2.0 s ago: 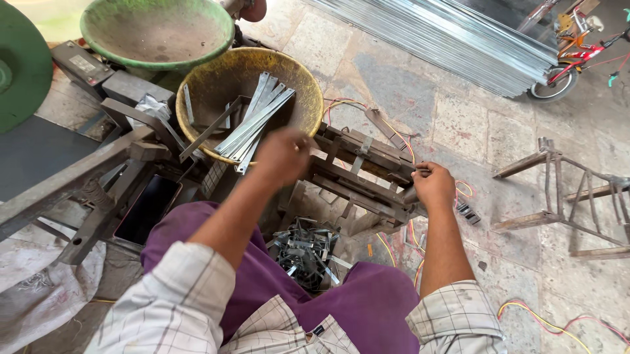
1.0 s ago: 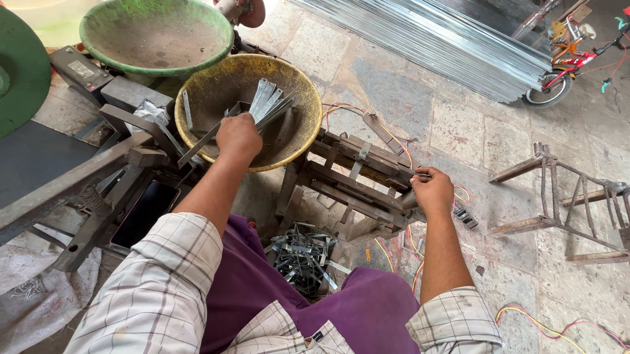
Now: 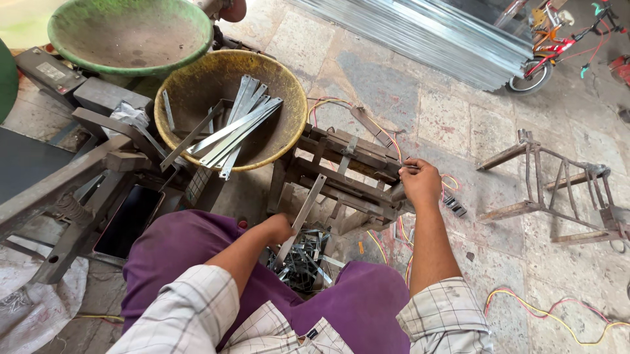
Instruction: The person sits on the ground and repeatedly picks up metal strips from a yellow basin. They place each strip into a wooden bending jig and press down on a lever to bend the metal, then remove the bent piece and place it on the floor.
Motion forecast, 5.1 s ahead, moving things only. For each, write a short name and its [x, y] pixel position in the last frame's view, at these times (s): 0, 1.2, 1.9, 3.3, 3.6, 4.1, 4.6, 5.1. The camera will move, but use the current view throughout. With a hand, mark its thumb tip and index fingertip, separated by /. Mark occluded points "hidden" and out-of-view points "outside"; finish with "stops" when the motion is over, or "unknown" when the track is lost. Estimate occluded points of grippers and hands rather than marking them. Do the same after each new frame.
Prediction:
bending jig lever: [402, 181] [398, 181] [390, 199] [402, 181] [402, 181] [400, 181] stops
flat metal strip: [300, 218] [311, 194] [311, 192] [325, 185] [302, 196] [308, 201] [318, 174] [317, 173]
left hand: [297, 233]/[300, 227] [307, 201]/[306, 193] [308, 199]/[305, 193] [314, 207]/[309, 201] [294, 209]/[294, 208] [302, 211]/[302, 212] [311, 186]/[309, 194] [311, 183]/[307, 192]
right hand: [401, 172]/[404, 166] [399, 170]/[402, 163] [385, 218]/[382, 214] [407, 170]/[410, 166] [408, 169]/[410, 165] [406, 168]/[408, 165] [405, 167]/[407, 164] [401, 170]/[404, 166]

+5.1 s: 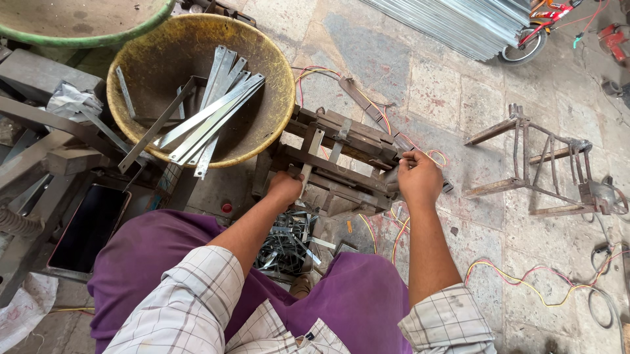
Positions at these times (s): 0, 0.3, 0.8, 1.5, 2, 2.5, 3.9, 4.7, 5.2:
bending jig lever: [397, 172] [391, 187] [395, 190] [401, 176] [401, 175] [400, 173] [400, 175] [384, 212] [396, 177]
flat metal strip: [309, 162] [310, 161] [314, 167] [314, 229] hidden hidden hidden hidden hidden
left hand: [303, 174]/[298, 183] [302, 174]/[300, 184] [297, 196]/[303, 180] [299, 233]/[302, 218] [237, 120]/[223, 111] [208, 113]/[210, 110] [297, 187]/[296, 183] [296, 177]/[296, 177] [309, 184]/[309, 175]
right hand: [402, 161]/[405, 157] [386, 198]/[387, 195] [391, 208]/[391, 197] [404, 166]/[406, 159] [404, 161]/[406, 156] [404, 161]/[406, 155] [406, 163]/[409, 158] [364, 235]/[360, 228] [403, 166]/[405, 161]

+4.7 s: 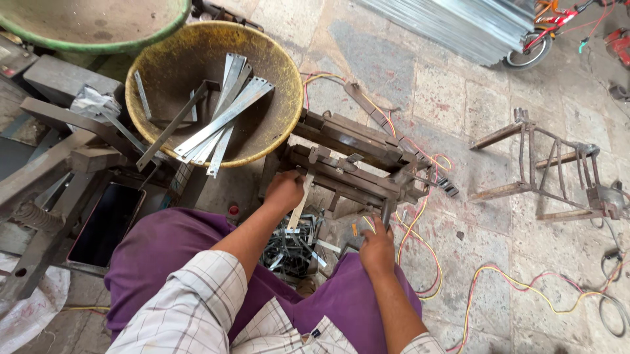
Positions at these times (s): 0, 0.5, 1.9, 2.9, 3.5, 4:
bending jig lever: [387, 212] [399, 178] [403, 173] [402, 184] [403, 175] [402, 174]
flat metal strip: [303, 192] [306, 181] [315, 163] [320, 161] [298, 220] hidden
left hand: [300, 179]/[300, 179] [313, 185]/[313, 176] [310, 176]/[310, 185] [301, 193]/[308, 176] [293, 225]/[289, 222] [258, 120]/[252, 116]
right hand: [367, 235]/[363, 228] [405, 167]/[408, 162] [408, 161]/[411, 157] [398, 201]/[401, 192] [404, 163]/[408, 157] [403, 161]/[408, 155]

